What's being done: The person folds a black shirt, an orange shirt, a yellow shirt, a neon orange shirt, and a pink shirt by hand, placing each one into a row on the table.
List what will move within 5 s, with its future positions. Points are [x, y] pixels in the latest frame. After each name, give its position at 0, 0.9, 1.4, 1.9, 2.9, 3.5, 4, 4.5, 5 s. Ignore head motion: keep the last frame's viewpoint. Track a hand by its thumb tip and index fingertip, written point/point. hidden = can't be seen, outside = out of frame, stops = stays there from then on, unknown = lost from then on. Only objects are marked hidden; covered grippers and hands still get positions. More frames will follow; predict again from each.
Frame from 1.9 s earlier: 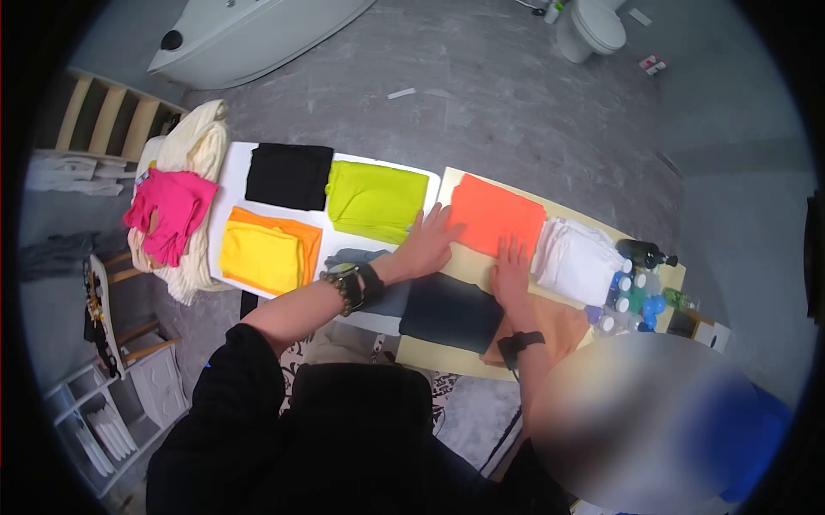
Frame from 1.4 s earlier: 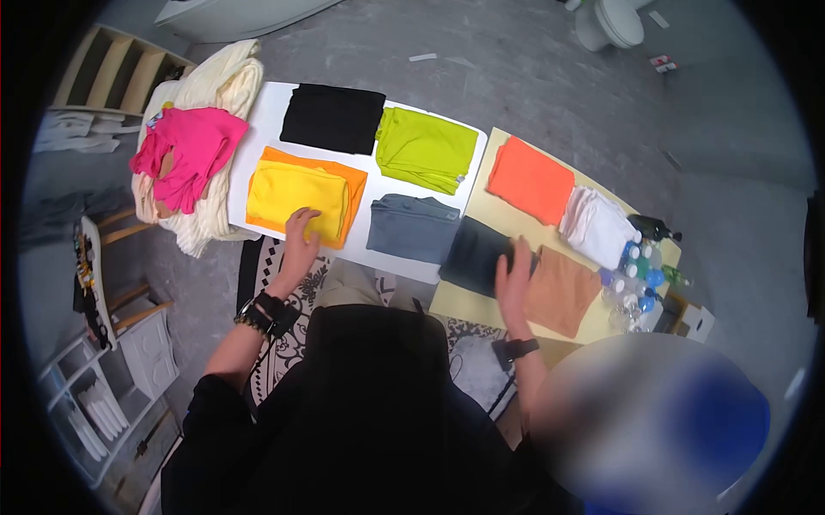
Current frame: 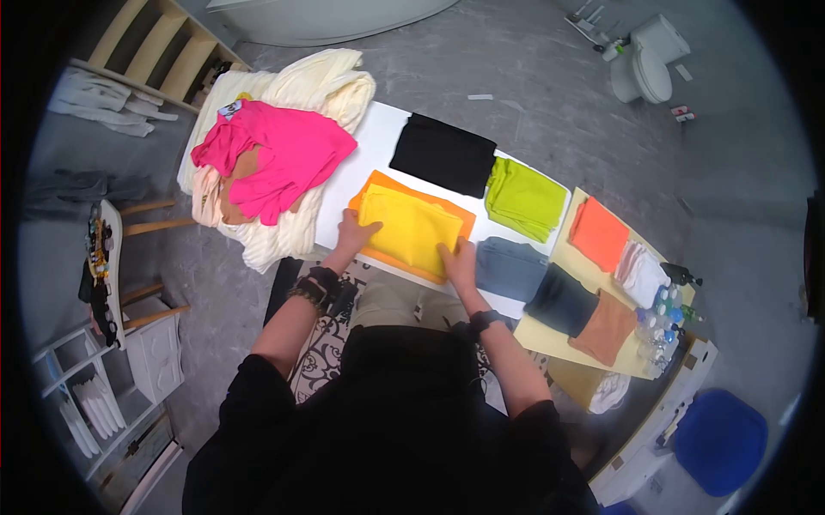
folded yellow and orange shirt stack: [411, 228] [410, 228] [412, 248] [512, 297] [612, 329] stops
pink T-shirt with logo: [286, 152] [286, 152] [286, 152] [286, 152] [286, 152] [286, 152] [286, 152] [286, 152] [230, 143]
left hand: [378, 224]/[357, 214] [380, 230]/[344, 203] [379, 236]/[384, 227] [488, 278]/[490, 256] [594, 330]/[593, 318] [574, 332]/[576, 325] [363, 322]/[369, 315] [239, 346]/[241, 338] [191, 276]/[194, 267]
right hand: [439, 247]/[450, 245] [437, 248]/[466, 237] [442, 258]/[441, 247] [531, 325]/[544, 301] [623, 346]/[626, 339] [624, 354]/[631, 349] [518, 320]/[514, 323] [319, 224]/[326, 209] [237, 115]/[235, 111]

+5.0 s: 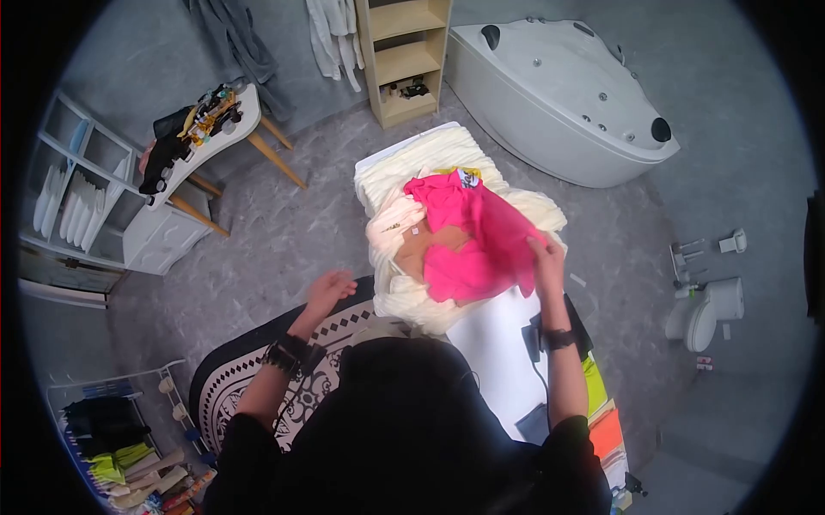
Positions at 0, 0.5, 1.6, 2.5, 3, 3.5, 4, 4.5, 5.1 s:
pink T-shirt with logo: [487, 234] [578, 332] [632, 407] [584, 383] [581, 386] [608, 379] [693, 362] [580, 384] [528, 382]
left hand: [345, 281]/[350, 274] [499, 267]/[510, 254] [647, 327]/[658, 320] [571, 359]/[577, 358] [571, 380]/[569, 375] [639, 296]/[642, 299] [743, 253]/[742, 262] [565, 321]/[568, 331] [473, 337]/[478, 351]
right hand: [529, 239]/[526, 231] [672, 369]/[681, 353] [634, 496]/[639, 486] [604, 441]/[607, 448] [612, 455]/[611, 458] [625, 449]/[630, 445] [717, 458]/[728, 446] [595, 492]/[598, 484] [521, 483]/[520, 482]

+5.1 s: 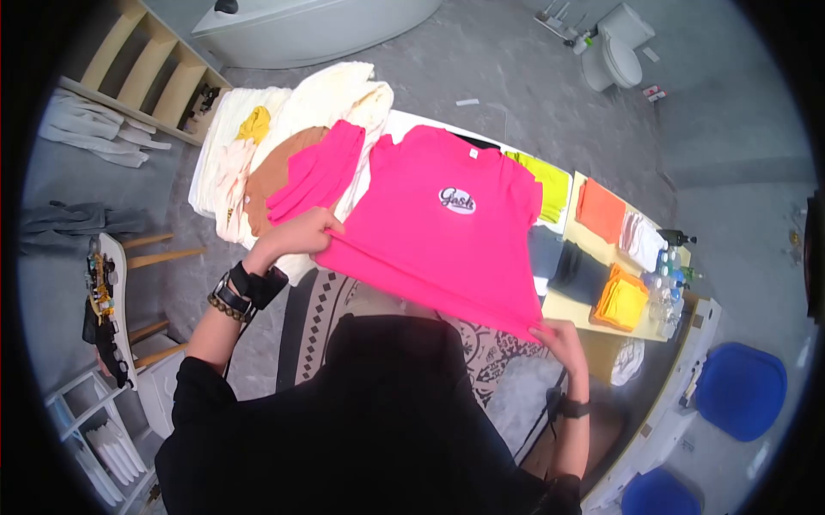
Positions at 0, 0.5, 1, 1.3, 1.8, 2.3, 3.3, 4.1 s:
pink T-shirt with logo: [438, 225] [459, 207] [453, 204] [454, 205] [455, 201] [453, 202] [458, 199] [449, 201]
left hand: [321, 238]/[342, 245] [359, 224]/[366, 223] [381, 177]/[370, 168] [391, 160]/[372, 155] [389, 159]/[385, 156] [386, 152]/[380, 149] [365, 147]/[375, 124] [412, 195]/[423, 179]
right hand: [533, 329]/[533, 328] [520, 269]/[523, 262] [533, 211]/[544, 216] [539, 214]/[542, 220] [548, 196]/[558, 196] [535, 208]/[539, 223] [550, 211]/[542, 211] [508, 220]/[511, 212]

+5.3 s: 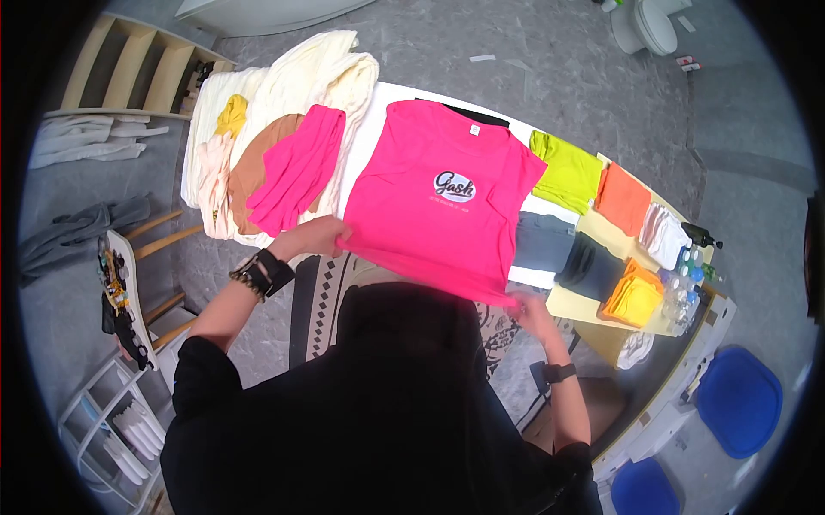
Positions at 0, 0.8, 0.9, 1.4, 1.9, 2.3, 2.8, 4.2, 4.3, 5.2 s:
pink T-shirt with logo: [441, 200] [449, 175] [452, 166] [454, 157] [450, 158] [451, 152] [460, 173] [458, 203] [447, 216] [425, 267]
left hand: [339, 252]/[338, 241] [348, 134]/[351, 131] [359, 119]/[361, 119] [391, 194]/[404, 165] [381, 191]/[394, 175] [366, 179]/[376, 173] [358, 133]/[338, 122] [399, 165]/[413, 173] [423, 183]/[442, 191] [416, 272]/[433, 257]
right hand: [509, 307]/[510, 299] [563, 197]/[560, 197] [568, 177]/[565, 179] [501, 228]/[509, 205] [500, 224]/[501, 213] [517, 216]/[519, 214] [559, 207]/[575, 195] [549, 206]/[521, 196] [496, 220]/[480, 208] [471, 243]/[469, 224]

